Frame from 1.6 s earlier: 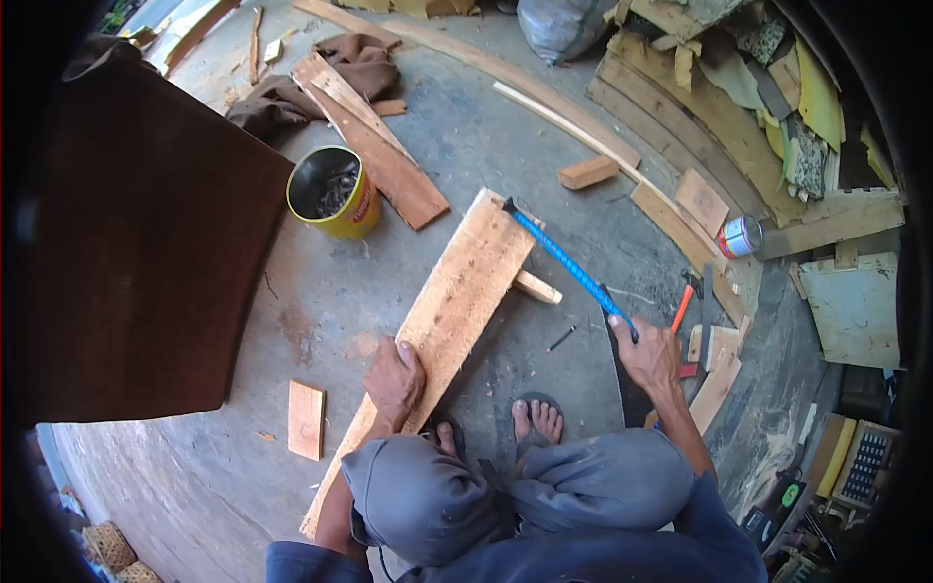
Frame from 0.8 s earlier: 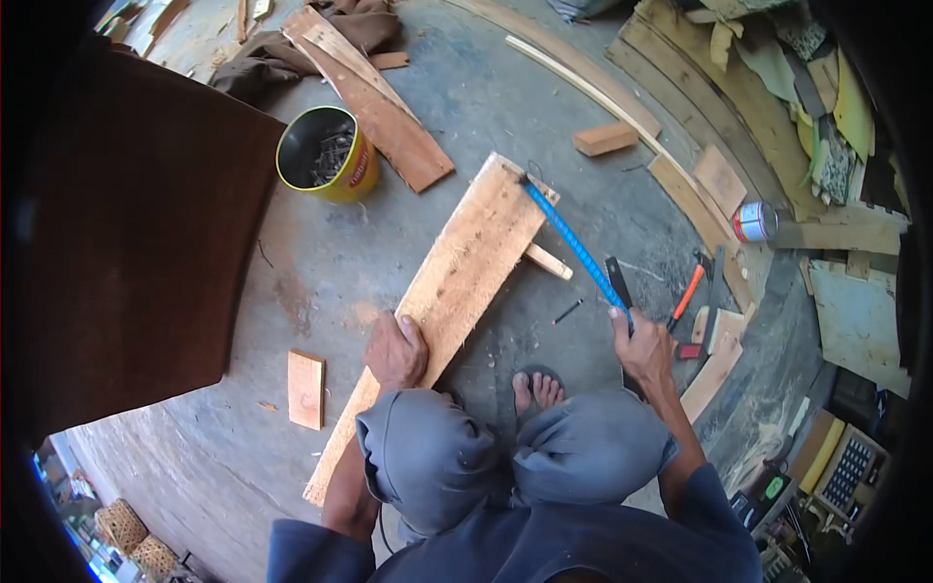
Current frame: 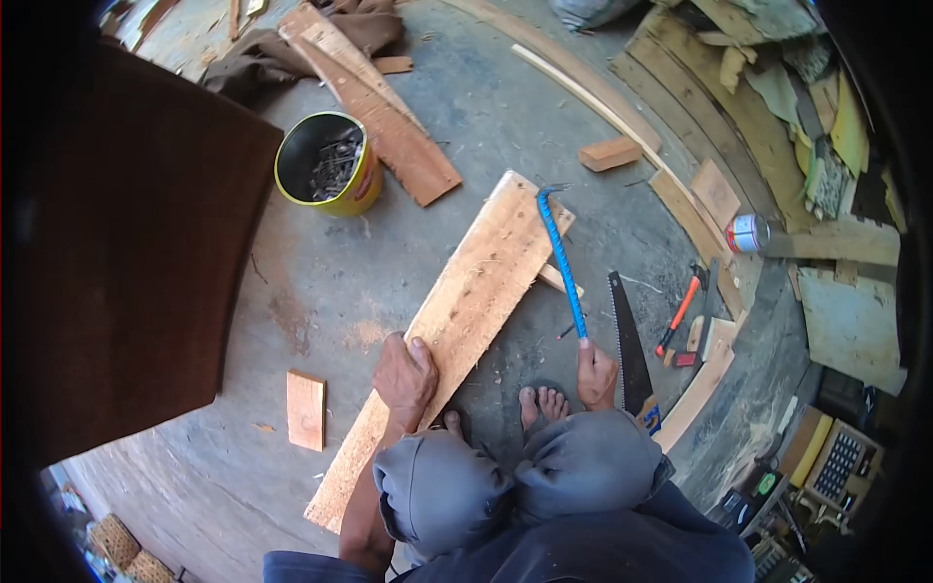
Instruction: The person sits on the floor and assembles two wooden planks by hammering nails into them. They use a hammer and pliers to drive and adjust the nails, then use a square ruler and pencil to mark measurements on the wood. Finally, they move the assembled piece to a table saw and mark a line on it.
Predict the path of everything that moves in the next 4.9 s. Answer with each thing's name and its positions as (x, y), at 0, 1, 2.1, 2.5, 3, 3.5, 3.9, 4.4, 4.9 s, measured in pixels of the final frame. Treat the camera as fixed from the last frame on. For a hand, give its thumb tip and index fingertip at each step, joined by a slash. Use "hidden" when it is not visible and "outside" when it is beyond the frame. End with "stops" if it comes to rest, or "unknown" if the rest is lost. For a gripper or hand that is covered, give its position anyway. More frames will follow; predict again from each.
wide rough wooden plank: (452, 321) (409, 310) (405, 464) (390, 471) (348, 519) (319, 562) (319, 562) (335, 506) (316, 497)
narrow smooth wooden plank: (569, 61) (546, 52) (529, 330) (357, 534) (339, 547) (328, 539) (347, 552) (399, 508) (377, 470)
blue pry bar: (563, 265) (610, 305) stops
left hand: (415, 343)/(405, 347) (352, 412)/(348, 358) (370, 452)/(368, 411) (362, 464)/(345, 452) (343, 512)/(323, 505) (340, 516)/(310, 523) (375, 511)/(353, 505) (398, 525)/(382, 527) (367, 509)/(350, 508)
right hand: (585, 340)/(582, 359) (613, 110)/(636, 91) (650, 289)/(646, 281) (518, 407)/(526, 376) (465, 424)/(476, 386) (465, 424)/(461, 390) (480, 420)/(471, 400) (465, 335)/(398, 338) (416, 314)/(378, 328)

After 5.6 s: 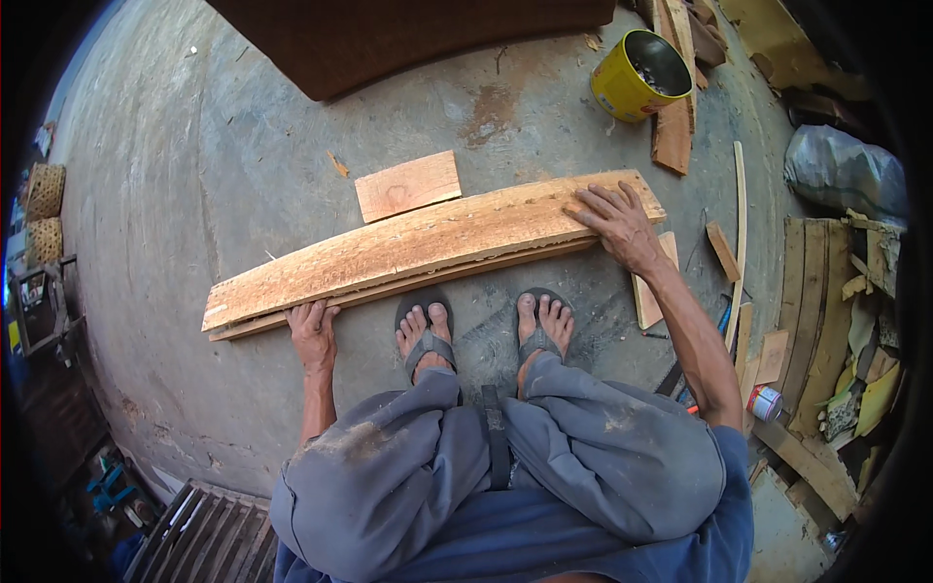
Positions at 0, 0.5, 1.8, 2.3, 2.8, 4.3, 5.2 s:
wide rough wooden plank: (430, 242) (479, 236) (377, 250) (393, 222) (398, 206) (438, 195) (434, 196)
narrow smooth wooden plank: (408, 286) (418, 276) (415, 278) (394, 271) (407, 260) (409, 230) (413, 233)
left hand: (334, 307)/(325, 298) (329, 302)/(321, 292) (302, 303)/(299, 300) (375, 296)/(354, 265) (392, 275)/(380, 248) (378, 238)/(376, 226) (400, 246)/(411, 168)
right hand: (605, 225)/(573, 208) (584, 245)/(578, 206) (595, 252)/(586, 212) (534, 236)/(502, 170) (530, 244)/(503, 189) (540, 240)/(521, 181) (514, 232)/(493, 181)

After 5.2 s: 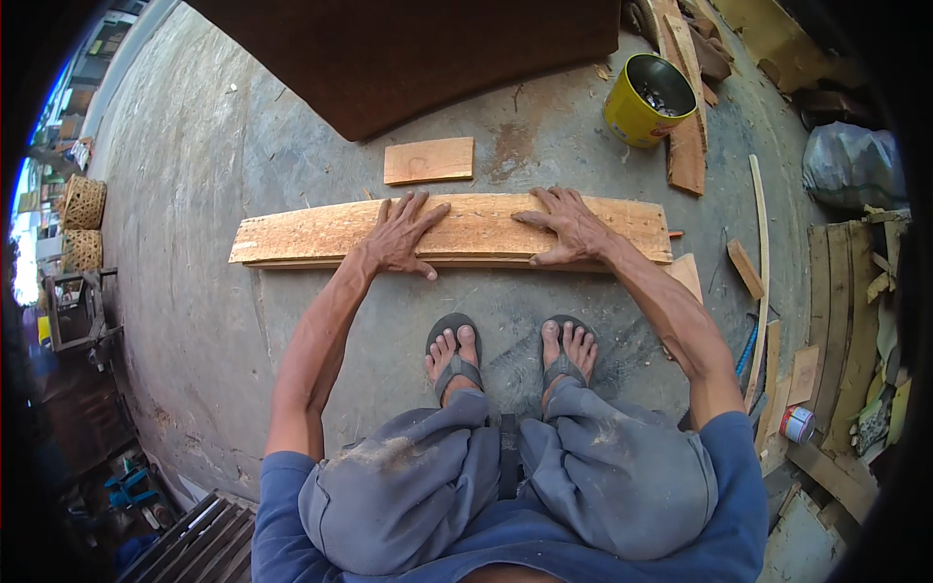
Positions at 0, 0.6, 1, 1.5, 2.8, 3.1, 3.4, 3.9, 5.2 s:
narrow smooth wooden plank: (445, 265) (470, 259) (465, 258) (460, 259) (459, 255) stops
left hand: (433, 277)/(442, 205) (433, 268)/(451, 206) (435, 267)/(451, 207) (436, 264)/(451, 210) (435, 264)/(454, 209) (438, 258)/(455, 206) stops
right hand: (539, 263)/(518, 215) (630, 257)/(645, 244) (618, 266)/(626, 257) (621, 263)/(627, 255) (622, 261)/(623, 254) (612, 255)/(613, 252) (609, 255)/(616, 248) (608, 256)/(621, 242) (609, 258)/(614, 260)

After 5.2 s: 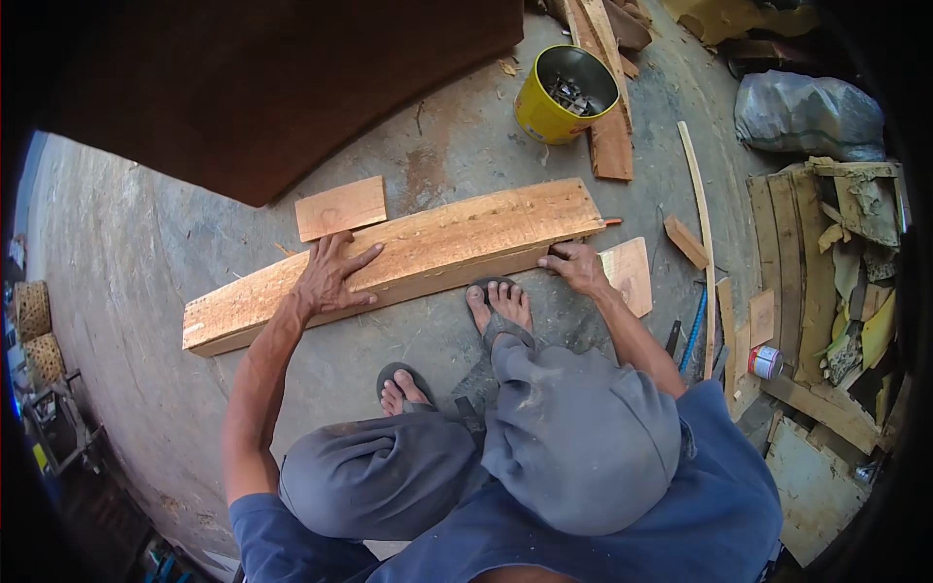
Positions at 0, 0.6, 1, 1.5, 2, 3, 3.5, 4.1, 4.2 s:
orange-handled claw hammer: (688, 395) (688, 395) (688, 395) (688, 395) (688, 395) (673, 386) (688, 338) (569, 239) (557, 241)
metal nail: hidden hidden hidden (572, 63) (560, 183) (495, 225) (500, 232) stops
long thin wood strip: (709, 245) (709, 245) (709, 245) (709, 245) (709, 245) (709, 245) (718, 226) (702, 218) (702, 218)
left hand: (375, 301)/(379, 248) (367, 311)/(372, 258) (373, 312)/(376, 260) (375, 302)/(378, 249) (527, 190)/(528, 189) (494, 233)/(493, 229) (496, 240)/(497, 236) stops
right hand: (544, 262)/(550, 261) (558, 84)/(550, 81) (551, 102)/(552, 102) (582, 68)/(576, 62) (549, 200)/(530, 205) (687, 371)/(671, 379) (678, 335)/(670, 338) (592, 279)/(593, 248) (584, 275)/(582, 242)

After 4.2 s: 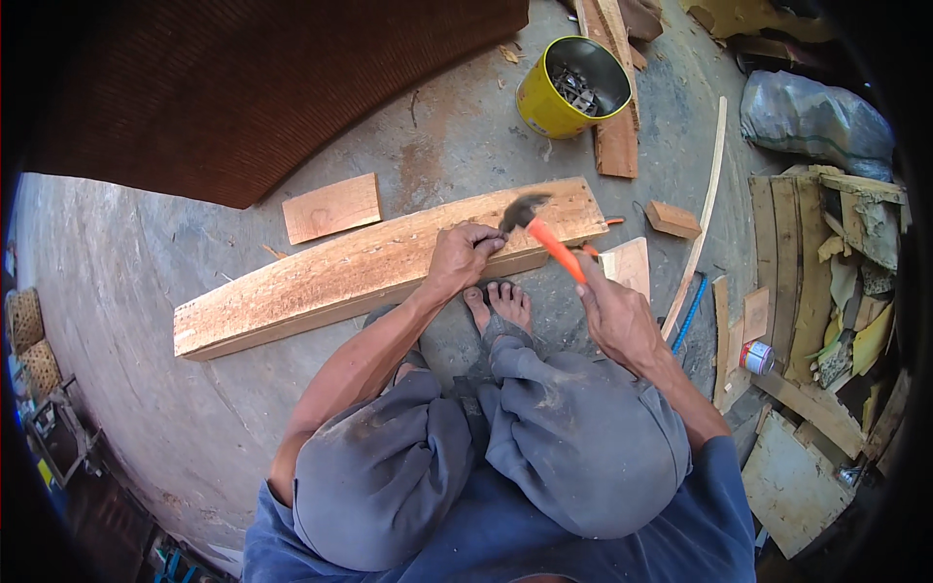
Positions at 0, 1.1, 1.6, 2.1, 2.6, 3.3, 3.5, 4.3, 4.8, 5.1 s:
wide rough wooden plank: (391, 259) (386, 259) (382, 246) (382, 243) (374, 229) (357, 238) (360, 249) stops
narrow smooth wooden plank: (372, 302) (372, 302) (372, 302) (372, 302) (366, 289) (340, 306) stops
orange-handled claw hammer: (558, 252) (578, 257) (575, 261) (617, 259) (607, 232) (594, 240) (595, 243) (606, 283) (626, 267) (626, 267)
orange-handled pliers: (599, 236) (599, 236) (599, 236) (599, 236) (599, 236) (599, 236) (599, 236) (588, 245) (508, 295) (473, 287)
metal nail: (503, 236) (465, 241) stops
left hand: (498, 243)/(498, 235) (472, 281)/(479, 221) (470, 271)/(488, 218) (469, 270)/(486, 217) (455, 246)/(470, 206) (427, 242)/(421, 218) (432, 270)/(424, 235) stops
right hand: (585, 287)/(584, 252) (589, 300)/(594, 276) (587, 306)/(590, 283) (598, 275)/(620, 256) (529, 254)/(543, 234) (579, 238)/(597, 225) (602, 227)/(619, 221) (606, 247)/(607, 226) (531, 321)/(509, 305) (497, 300)/(468, 284)

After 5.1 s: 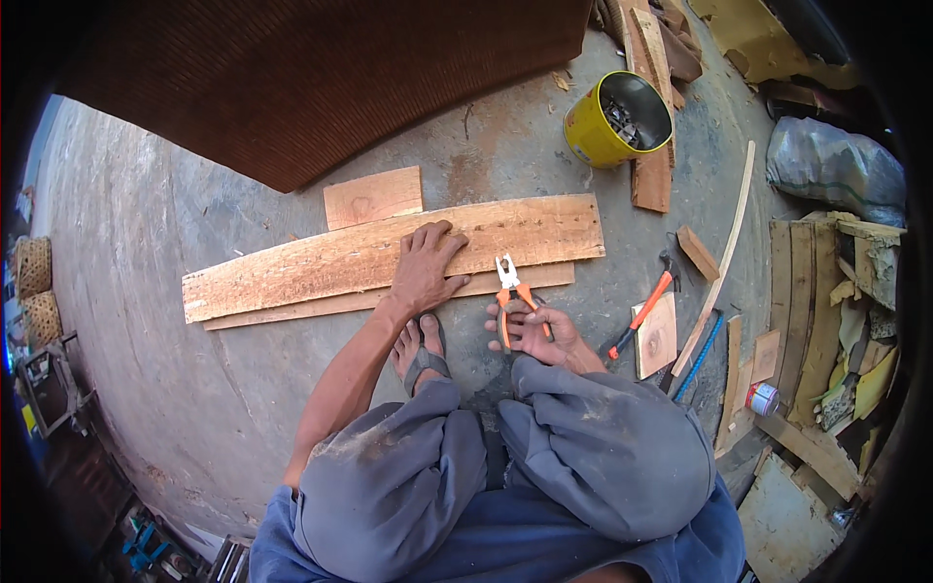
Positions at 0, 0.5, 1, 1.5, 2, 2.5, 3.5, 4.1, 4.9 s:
wide rough wooden plank: (394, 258) (390, 256) (400, 216) (430, 210) (426, 320) (425, 308) (424, 312) (414, 316) (397, 318)
narrow smooth wooden plank: (379, 299) (379, 299) (400, 283) (392, 298) (395, 275) (376, 280) (386, 270) (368, 271) (337, 277)
orange-handled pliers: (515, 296) (528, 290) (627, 312) stops
left hand: (464, 279)/(462, 240) (468, 279)/(456, 226) (467, 217)/(452, 203) (441, 163)/(428, 179) (500, 275)/(493, 274) (486, 265)/(490, 255) (506, 264)/(501, 245) (514, 266)/(507, 252) (508, 266)/(496, 257)
right hand: (528, 315)/(501, 297) (527, 303)/(527, 306) (567, 271)/(589, 258) (546, 281)/(550, 258) (545, 251)/(541, 237) (560, 248)/(551, 232) (627, 248)/(622, 247) stops

